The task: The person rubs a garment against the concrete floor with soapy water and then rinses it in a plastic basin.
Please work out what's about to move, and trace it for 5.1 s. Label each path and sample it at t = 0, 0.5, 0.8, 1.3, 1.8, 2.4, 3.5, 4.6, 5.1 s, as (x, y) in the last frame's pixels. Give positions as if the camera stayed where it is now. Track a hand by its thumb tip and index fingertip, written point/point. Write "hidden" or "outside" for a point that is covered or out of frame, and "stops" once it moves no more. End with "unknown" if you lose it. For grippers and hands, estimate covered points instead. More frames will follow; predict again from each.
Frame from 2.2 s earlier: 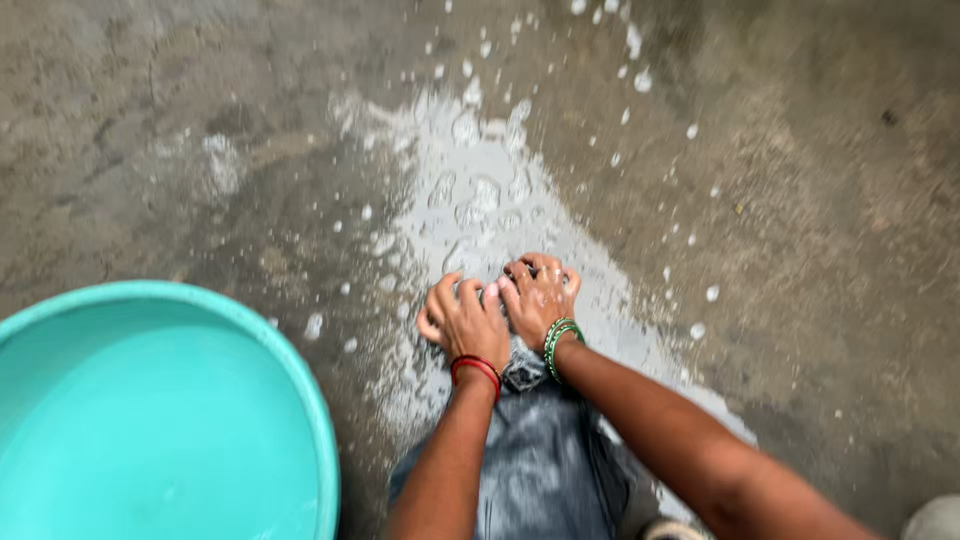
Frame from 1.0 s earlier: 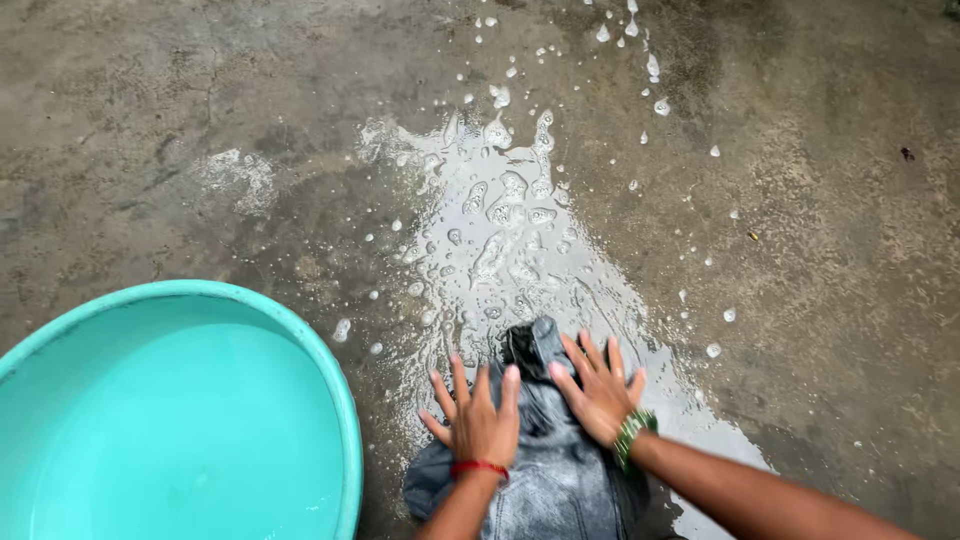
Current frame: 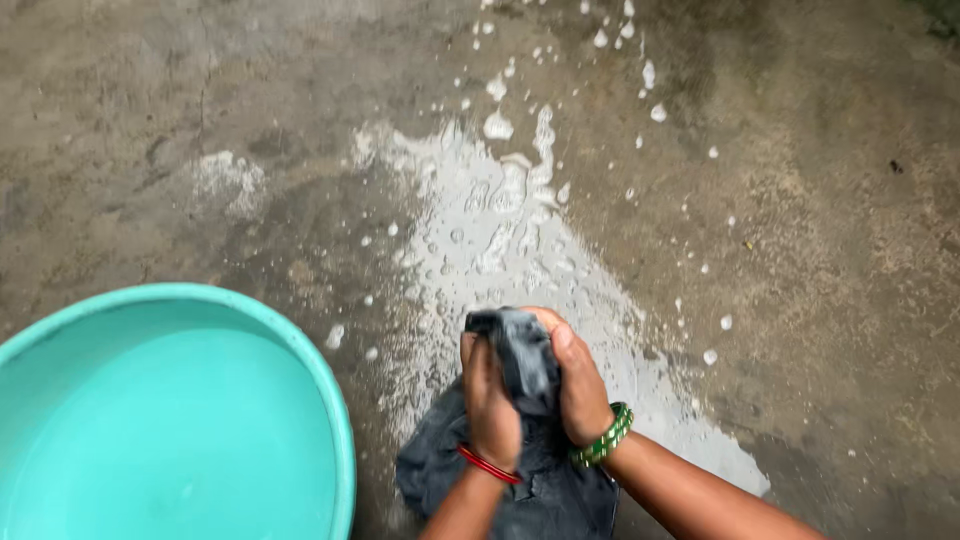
grey denim jeans: (518, 435) (525, 473) (515, 442) (500, 424) (509, 438) (513, 441) (506, 379) (525, 395) (534, 392)
left hand: (512, 352)/(513, 335) (523, 388)/(511, 371) (518, 362)/(507, 341) (501, 345)/(488, 336) (503, 363)/(489, 349) (484, 391)/(463, 362) (184, 436)/(172, 436) (495, 318)/(499, 301) (484, 350)/(448, 326)
right hand: (565, 337)/(529, 325) (551, 379)/(535, 369) (533, 357)/(528, 331) (518, 329)/(515, 325) (525, 354)/(521, 338) (526, 369)/(526, 346) (466, 432)/(437, 359) (549, 330)/(511, 279) (573, 346)/(577, 304)

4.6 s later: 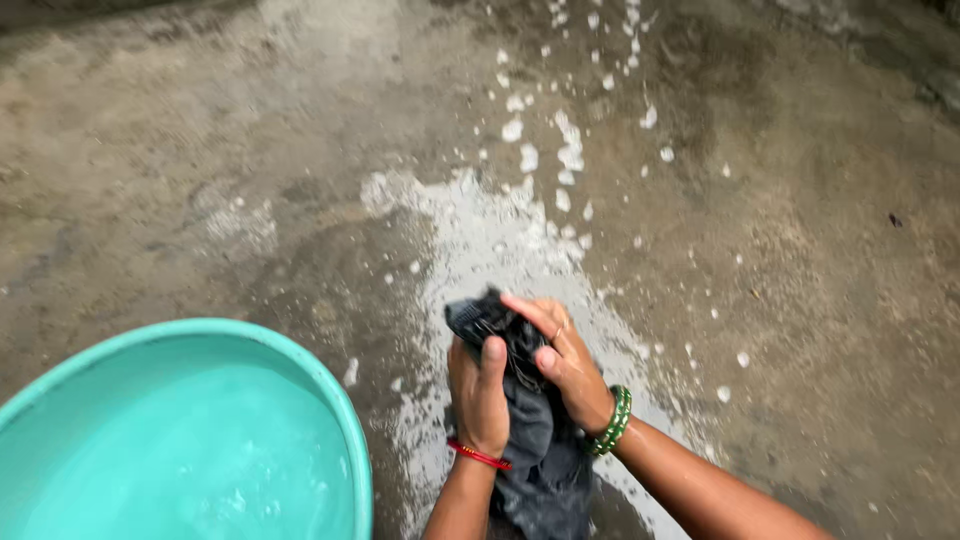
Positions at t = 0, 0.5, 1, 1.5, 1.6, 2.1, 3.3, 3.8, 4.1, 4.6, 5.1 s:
grey denim jeans: (528, 420) (538, 425) (532, 419) (517, 430) (526, 430) (530, 416) (536, 434) (543, 432) (529, 441) (541, 449) (543, 457)
left hand: (500, 348)/(505, 335) (491, 382)/(458, 360) (536, 405)/(523, 396) (501, 329)/(486, 327) (522, 340)/(511, 348) (516, 375)/(500, 382) (537, 387)/(511, 367) (535, 387)/(517, 372) (489, 382)/(454, 373) (519, 384)/(495, 370) (532, 424)/(522, 412)
right hand: (549, 358)/(516, 314) (574, 381)/(579, 343) (542, 405)/(535, 374) (560, 368)/(577, 355) (553, 345)/(560, 330) (535, 383)/(538, 370) (563, 387)/(539, 368) (550, 382)/(533, 355) (532, 371)/(536, 345) (535, 375)/(536, 348) (550, 425)/(540, 403)

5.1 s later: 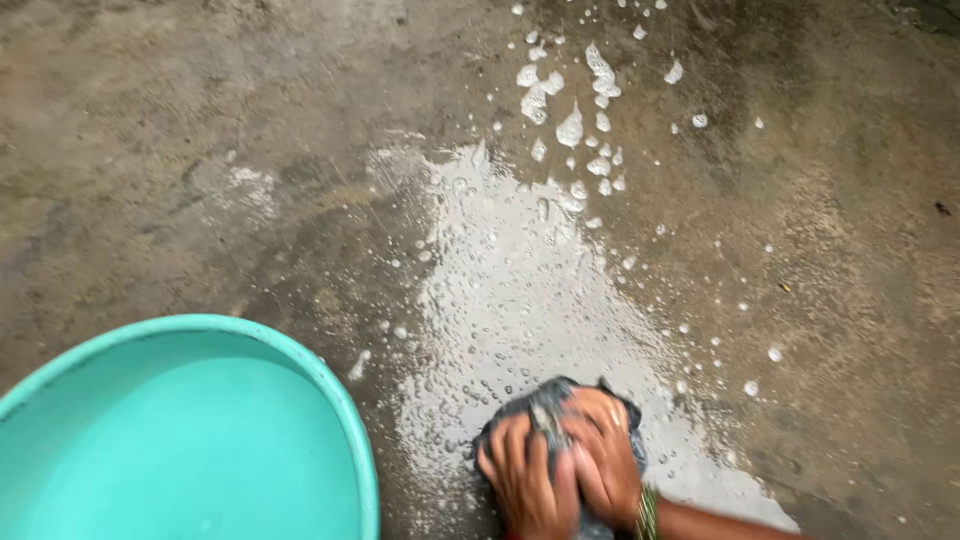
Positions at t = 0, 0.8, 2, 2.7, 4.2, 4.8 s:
grey denim jeans: (558, 450) (558, 469) (586, 452) (538, 460) (570, 440) (554, 478)
left hand: (547, 417)/(535, 400) outside (487, 359)/(508, 396) outside (493, 361)/(474, 348) (492, 388)/(473, 371)
right hand: (566, 417)/(555, 391) outside/(580, 505) (585, 296)/(584, 307) (513, 511)/(484, 451) (641, 348)/(649, 325) (545, 373)/(558, 344)

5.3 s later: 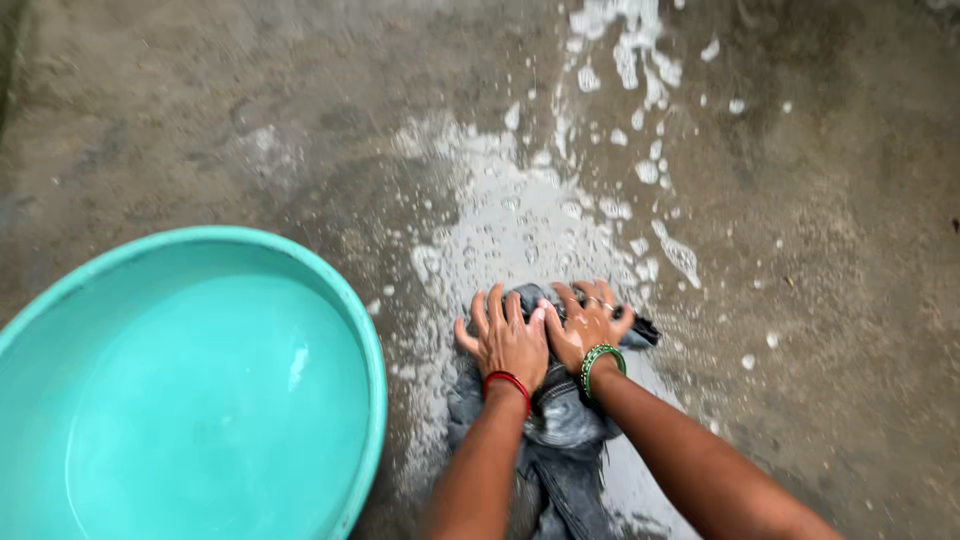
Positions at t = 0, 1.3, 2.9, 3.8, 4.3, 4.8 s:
grey denim jeans: (552, 397) (551, 461) (566, 445) (267, 497) outside (207, 423)
left hand: (543, 319)/(526, 306) (569, 507)/(553, 481) (538, 414)/(550, 416) (216, 524)/(121, 362) unknown
right hand: (550, 316)/(557, 298) (567, 526)/(556, 466) (571, 434)/(592, 368) unknown

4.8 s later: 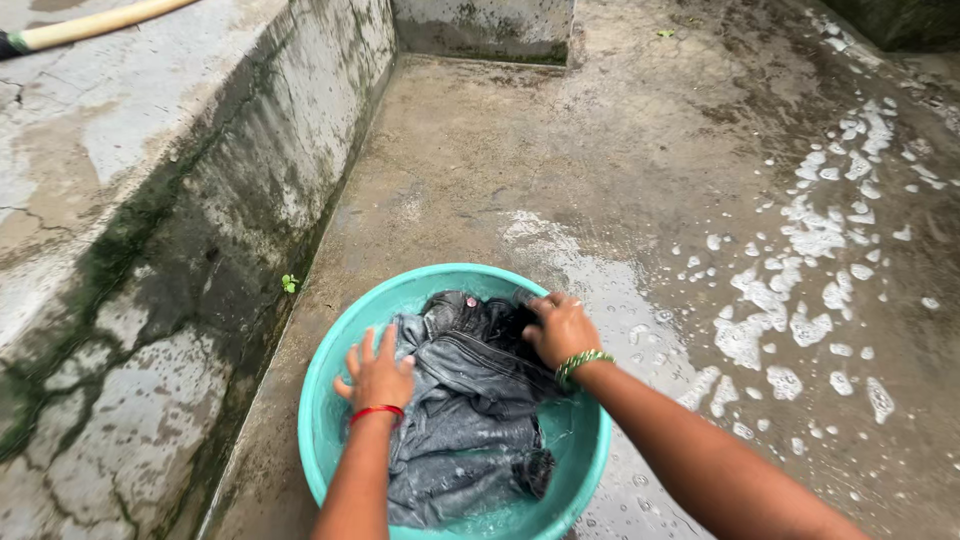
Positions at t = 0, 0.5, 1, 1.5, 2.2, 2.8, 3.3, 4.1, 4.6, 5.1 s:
grey denim jeans: (465, 405) (467, 379) (455, 398) (458, 392) (498, 384) (490, 402) (506, 298) (477, 392) (451, 391) (468, 342)
left hand: (410, 361)/(387, 331) (458, 353)/(450, 322) (432, 386)/(404, 348) (467, 331)/(471, 317) (472, 363)/(465, 356) (463, 318)/(453, 319) (480, 327)/(466, 264) (479, 378)/(461, 359) (472, 383)/(455, 357) (513, 411)/(416, 344)
right hand: (532, 327)/(537, 304) (472, 375)/(482, 332) (497, 366)/(500, 349) (474, 371)/(475, 314) (477, 355)/(484, 318) (481, 374)/(478, 322) (559, 238)/(518, 223) (490, 384)/(496, 352) (497, 370)/(497, 359) (472, 308)/(473, 275)

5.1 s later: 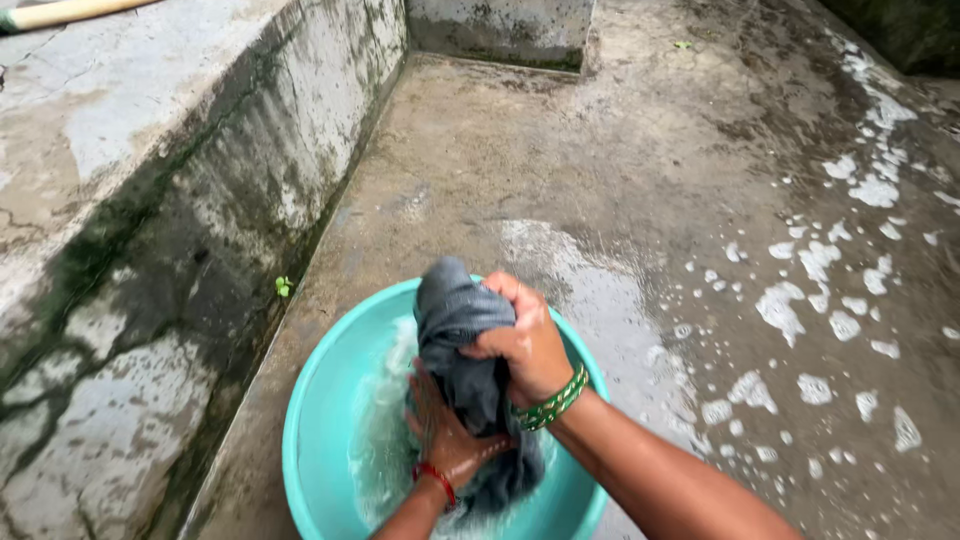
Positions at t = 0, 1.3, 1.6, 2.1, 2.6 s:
grey denim jeans: (473, 375) (512, 348) (512, 342) (559, 312) (620, 209)
left hand: (518, 445)/(417, 370) (468, 334)/(494, 308) (443, 325)/(479, 304) (514, 280)/(500, 263) (543, 177)/(561, 184)
right hand: (479, 346)/(481, 310) (576, 320)/(539, 320) (579, 324)/(547, 321) (628, 280)/(610, 278) (688, 174)/(670, 175)

